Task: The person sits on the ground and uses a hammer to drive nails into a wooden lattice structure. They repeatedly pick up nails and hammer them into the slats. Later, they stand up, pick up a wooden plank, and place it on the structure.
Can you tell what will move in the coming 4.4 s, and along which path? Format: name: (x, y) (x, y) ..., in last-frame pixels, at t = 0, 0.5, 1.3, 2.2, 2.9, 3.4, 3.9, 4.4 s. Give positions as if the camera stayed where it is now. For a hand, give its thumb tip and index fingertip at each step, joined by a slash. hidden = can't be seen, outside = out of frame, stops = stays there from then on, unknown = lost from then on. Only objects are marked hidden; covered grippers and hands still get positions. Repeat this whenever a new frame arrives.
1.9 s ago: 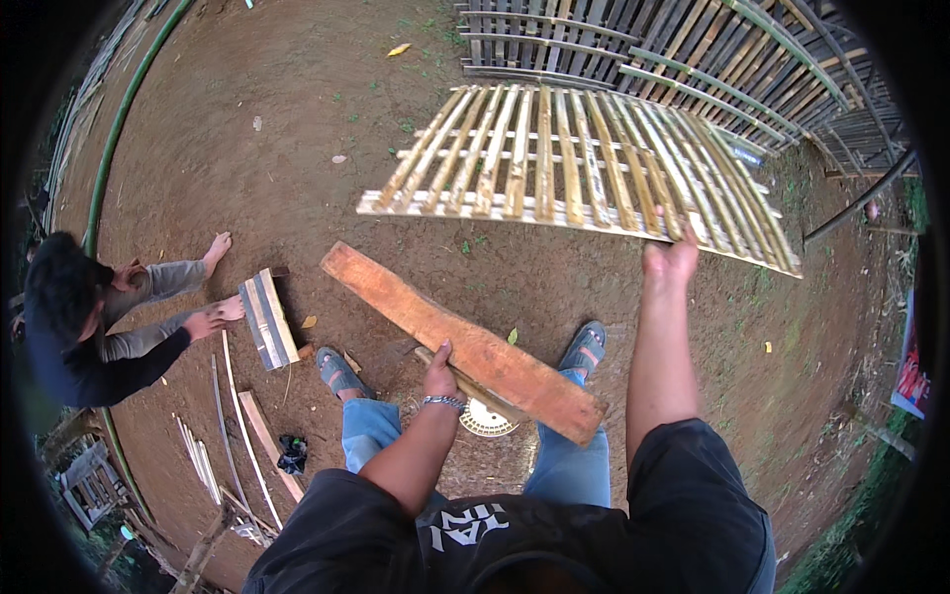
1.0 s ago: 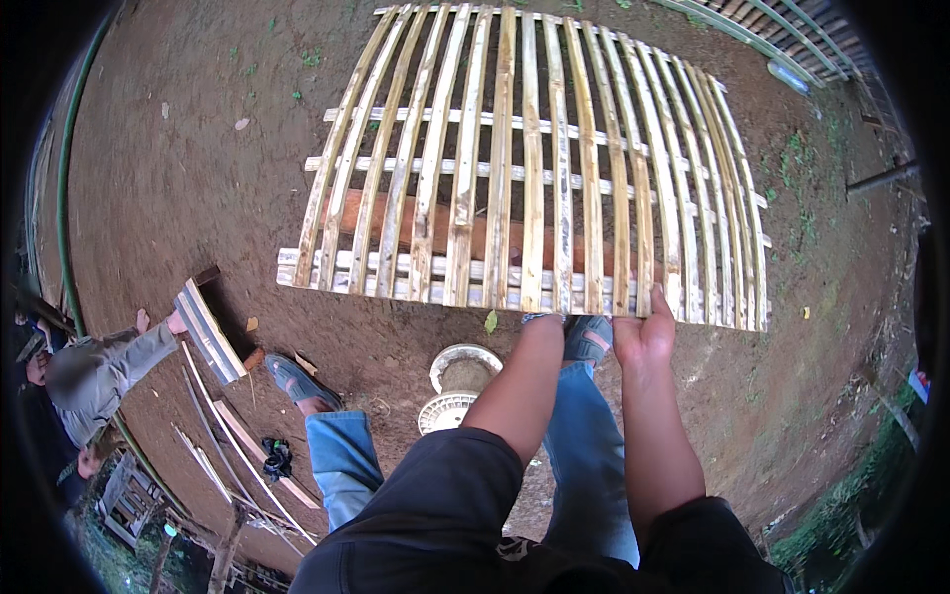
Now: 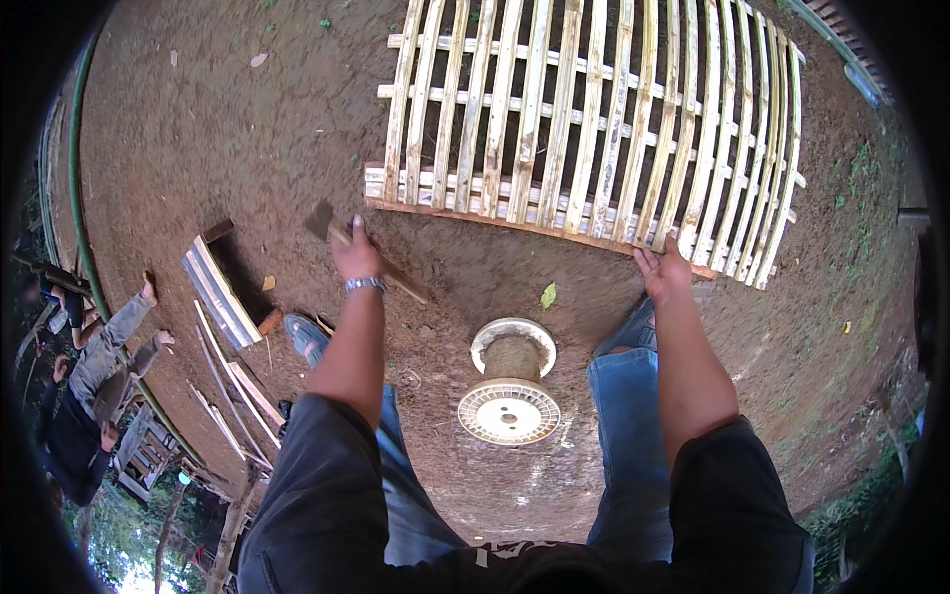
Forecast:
bamboo lattice panel: (594, 122) (595, 121) (593, 97) (504, 108) stops
wooden-handled hatchet: (367, 258) (363, 182) (362, 213) (337, 339) (378, 289) (423, 290) (536, 326) (671, 291)
small slatted wooden stool: (226, 291) (226, 291) (226, 291) (226, 291) (223, 285) (218, 302) (330, 320) (442, 406)
white plastic spool: (511, 382) (511, 382) (511, 382) (511, 382) (511, 382) (511, 382) (515, 381) (587, 386)
left hand: (356, 218)/(352, 222) (379, 183)/(365, 180) (367, 189)/(358, 184) (321, 341)/(335, 327) (226, 301)/(227, 307) (226, 314)/(227, 322) (317, 337)/(309, 346) (431, 411)/(417, 394)
right hand: (670, 233)/(660, 235) (667, 244)/(654, 253) (672, 249)/(689, 256) (371, 378)/(368, 358) (398, 332)/(398, 330) (440, 344)/(447, 339) (535, 389)/(545, 363) (635, 395)/(666, 343)

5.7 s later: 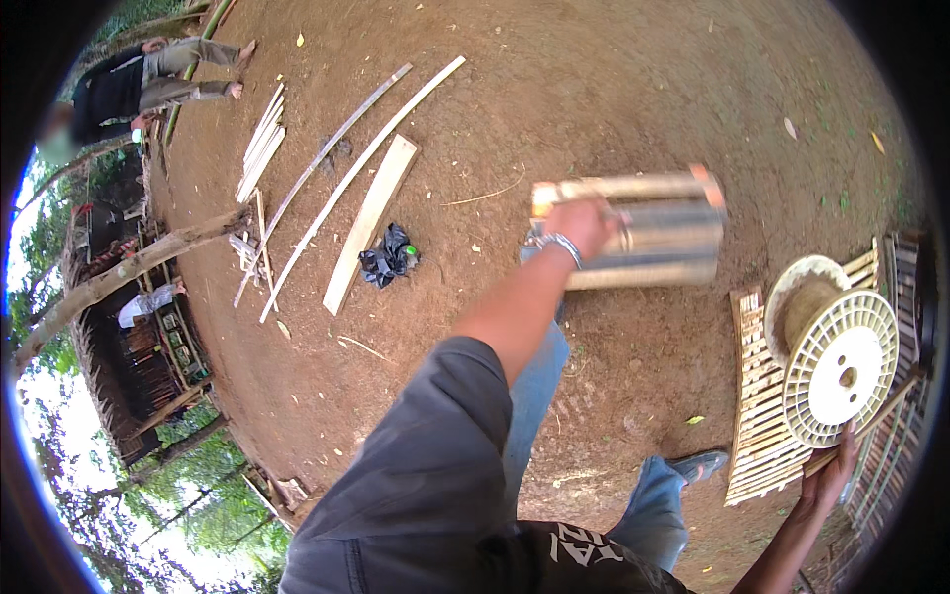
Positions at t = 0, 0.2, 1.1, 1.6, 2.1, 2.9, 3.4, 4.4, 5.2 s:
bamboo lattice panel: (772, 398) (772, 398) (772, 398) (772, 398) (772, 398) (772, 398) (772, 398) (772, 398) (822, 362)
wooden-handled hatchet: (861, 428) (863, 349) (664, 450) (718, 444) (658, 348) (656, 361) (681, 409) (690, 412) (690, 412)
small slatted wooden stool: (631, 235) (558, 105) (486, 91) (486, 91) (486, 91) hidden hidden hidden hidden
white plastic spool: (831, 350) (800, 285) (623, 445) (630, 441) stops
pale wooden plank: (370, 223) (370, 223) (370, 223) (370, 223) (370, 217) (324, 247) (240, 166) (851, 385) (907, 381)
left hand: (625, 220)/(600, 218) (509, 104)/(505, 128) (617, 452)/(610, 427) (668, 389)/(658, 365) (413, 207)/(392, 191) (344, 239)/(310, 213) (140, 164)/(101, 166) (842, 309)/(837, 286) (852, 252)/(835, 254)
right hand: (848, 426)/(850, 408) (833, 362)/(833, 347) (632, 473)/(641, 463) (694, 483)/(706, 470) (662, 393)/(674, 377) (662, 405)/(672, 395) (671, 440)/(684, 422) (814, 447)/(822, 445) (875, 426)/(881, 430)

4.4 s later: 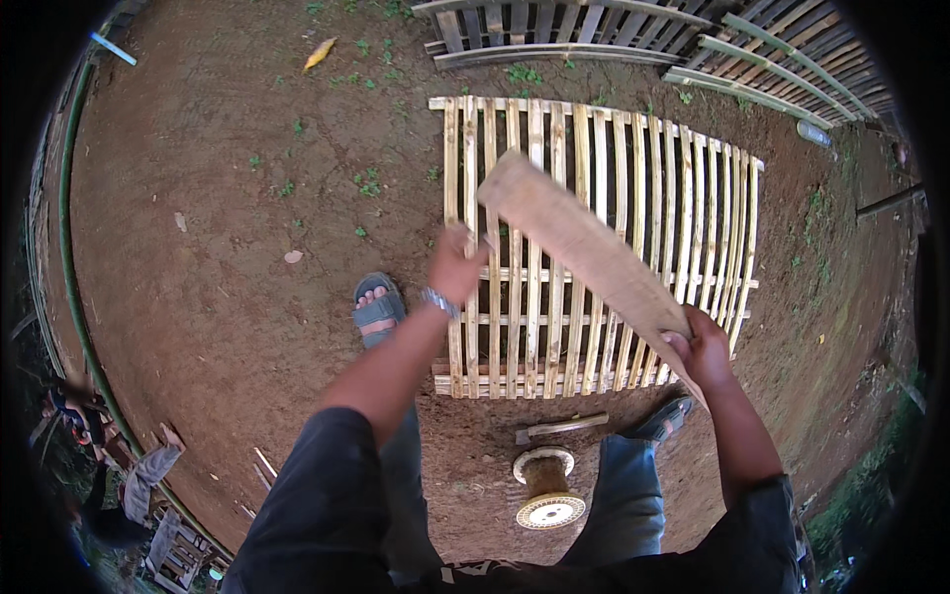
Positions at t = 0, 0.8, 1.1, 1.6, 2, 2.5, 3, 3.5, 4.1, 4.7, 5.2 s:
bamboo lattice panel: (597, 249) (583, 245) (578, 237) (567, 228) (570, 229) (577, 232) (562, 234) (564, 232) (582, 264) (596, 266) (596, 266)
pale wooden plank: (601, 260) (658, 80) (602, 52) (585, 78) (574, 109) (574, 105) (574, 105) (505, 123) (541, 144) hidden hidden
left hand: (491, 238)/(467, 227) (438, 168)/(439, 199) (424, 179)/(434, 211) (427, 177)/(437, 208) (427, 177)/(439, 204) (434, 173)/(443, 200) (429, 173)/(436, 203) (442, 176)/(447, 205) (444, 174)/(443, 190) (505, 471)/(489, 437) (541, 493)/(531, 484)
right hand: (667, 339)/(682, 311) (730, 145)/(744, 123) (663, 81)/(669, 53) (616, 95)/(615, 76) (618, 113)/(607, 104) (624, 97)/(622, 85) (553, 82)/(563, 68) (519, 107)/(510, 100) (654, 155)/(661, 138) (687, 463)/(687, 458) (698, 431)/(702, 419)

